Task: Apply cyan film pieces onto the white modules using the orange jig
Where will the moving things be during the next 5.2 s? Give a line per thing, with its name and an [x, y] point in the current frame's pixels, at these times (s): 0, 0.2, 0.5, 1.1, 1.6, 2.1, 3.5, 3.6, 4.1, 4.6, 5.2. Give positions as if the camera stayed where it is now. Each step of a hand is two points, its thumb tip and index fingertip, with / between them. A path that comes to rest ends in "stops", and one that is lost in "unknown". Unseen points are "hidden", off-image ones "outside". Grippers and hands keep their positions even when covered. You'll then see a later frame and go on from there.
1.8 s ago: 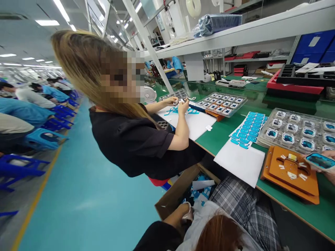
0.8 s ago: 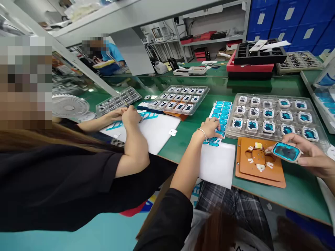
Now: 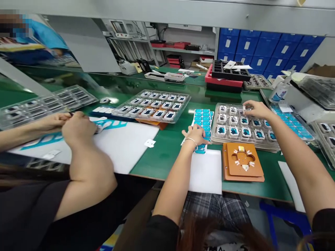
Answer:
white square module: [233, 110] [233, 110] [232, 111] [232, 112] [253, 149] [255, 156] stops
cyan film piece: hidden hidden hidden hidden hidden [201, 126] [245, 152] [244, 154] [244, 158] stops
left hand: [211, 143]/[203, 139] [211, 142]/[203, 138] [210, 143]/[201, 139] [209, 144]/[200, 138] [208, 145]/[199, 140] [205, 129]/[204, 124] [236, 152]/[242, 155] [237, 153]/[243, 157] [237, 156]/[246, 156] [239, 161]/[242, 158] [244, 169]/[244, 161]
right hand: [244, 113]/[242, 106] [244, 112]/[242, 107] [235, 113]/[230, 112] [234, 117]/[227, 118] [258, 156]/[254, 156] [255, 156]/[254, 156] [260, 163]/[255, 157] [260, 163]/[255, 157] [260, 163]/[254, 157] [260, 161]/[256, 155] [258, 160]/[254, 153]

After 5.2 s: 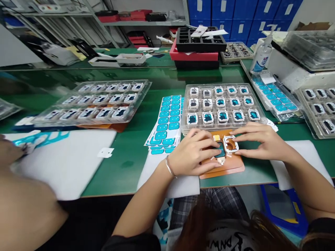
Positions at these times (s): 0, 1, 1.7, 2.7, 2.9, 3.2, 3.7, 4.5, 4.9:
white square module: [231, 144] [218, 149] [238, 137] [249, 127] [241, 130] [221, 97] [203, 90] stops
white square module: [207, 104] [207, 104] [207, 104] [207, 104] [207, 104] [207, 104] [207, 104] [227, 122] [229, 138]
cyan film piece: [220, 149] [218, 149] [238, 137] [249, 127] [241, 130] [221, 97] [203, 90] stops
cyan film piece: hidden hidden hidden hidden hidden hidden [167, 111] [220, 152] [218, 151]
left hand: [221, 165]/[221, 154] [222, 160]/[215, 144] [195, 135]/[200, 117] [180, 126]/[172, 125] [181, 127]/[172, 126] [178, 128]/[171, 126] [174, 118]/[172, 111] [223, 159]/[228, 150] [220, 163]/[219, 155]
right hand: [237, 151]/[232, 143] [224, 156]/[223, 152] [246, 140]/[237, 130] [262, 123]/[243, 127] [250, 131]/[244, 121] [222, 104]/[225, 96] [210, 93]/[210, 91] [233, 120]/[228, 117] [238, 145]/[234, 143]

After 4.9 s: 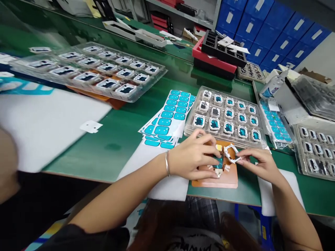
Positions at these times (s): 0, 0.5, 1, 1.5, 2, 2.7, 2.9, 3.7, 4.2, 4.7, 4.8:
white square module: [232, 153] [230, 157] [225, 161] [219, 160] [218, 160] [232, 160] [235, 155] [232, 157] [226, 108] hidden hidden
cyan film piece: [219, 162] [219, 163] [216, 163] [218, 160] [218, 160] [233, 160] [235, 155] [232, 158] [226, 108] hidden hidden
sheet of cyan film pieces: [173, 112] [173, 112] [173, 112] [173, 112] [173, 112] [173, 112] [173, 112] [173, 115] [169, 114] [164, 113] [164, 114]
left hand: [219, 175]/[218, 167] [218, 182]/[220, 169] [222, 176]/[216, 159] [221, 175]/[218, 150] [220, 175]/[217, 154] [227, 168]/[230, 153] [228, 168]/[231, 157] [166, 137]/[166, 127] [165, 140]/[159, 129] [168, 141]/[161, 130] [169, 141]/[161, 132]
right hand: [238, 163]/[235, 159] [235, 166]/[232, 157] [229, 170]/[227, 163] [223, 169]/[222, 163] [221, 170]/[222, 164] [234, 172]/[235, 151] [234, 167]/[238, 149] [228, 166]/[238, 153] [222, 115]/[224, 103] [206, 112]/[202, 106] [204, 113]/[200, 109]

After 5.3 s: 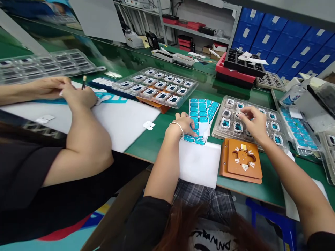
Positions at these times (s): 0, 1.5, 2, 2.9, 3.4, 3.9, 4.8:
white square module: [240, 115] [257, 149] [258, 148] [257, 149] [254, 150] [248, 156] [253, 159]
cyan film piece: hidden [243, 156] [243, 160] [245, 157] [245, 158] [246, 156] [252, 159]
left hand: [197, 138]/[193, 130] [241, 155]/[245, 158] [240, 155]/[249, 160] [240, 155]/[243, 160] [239, 157]/[245, 161] [246, 169]/[245, 148] [252, 176]/[258, 150]
right hand: [239, 115]/[240, 114] [262, 157]/[257, 156] [262, 155]/[257, 150] [258, 156]/[255, 155] [257, 157]/[257, 151] [249, 164]/[249, 158] [249, 168]/[255, 150]

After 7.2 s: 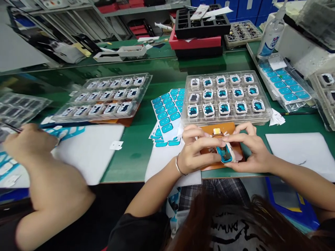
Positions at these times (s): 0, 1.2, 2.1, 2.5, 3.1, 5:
white square module: [226, 153] [224, 150] [225, 151] [224, 154] [231, 149] [201, 87]
cyan film piece: [225, 153] [223, 151] [224, 151] [223, 154] [231, 149] [201, 87]
left hand: [223, 160]/[220, 158] [224, 158]/[223, 156] [227, 159]/[218, 158] [227, 162]/[221, 162] [226, 157]/[223, 149] [174, 130]/[164, 119]
right hand: [226, 159]/[222, 142] [224, 158]/[221, 141] [223, 161]/[221, 140] [225, 161]/[223, 143] [228, 158]/[229, 139] [198, 100]/[198, 78]

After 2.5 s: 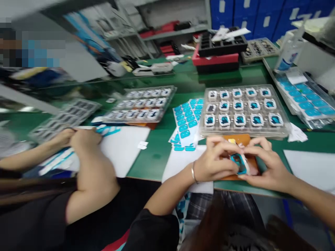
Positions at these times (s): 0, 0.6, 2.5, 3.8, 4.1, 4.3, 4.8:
white square module: [239, 164] [246, 160] [220, 100] [210, 107] stops
white square module: [213, 95] [213, 95] hidden hidden [255, 130] [249, 136] [243, 139]
cyan film piece: [238, 164] [246, 160] [220, 100] [210, 107] stops
left hand: [242, 173]/[236, 172] [241, 168]/[239, 159] [191, 136]/[184, 125] [196, 126]/[197, 118] [215, 138]/[226, 141] [222, 145]/[235, 148] [225, 147]/[231, 153]
right hand: [239, 171]/[238, 153] [243, 169]/[244, 150] [217, 111]/[218, 93] unknown

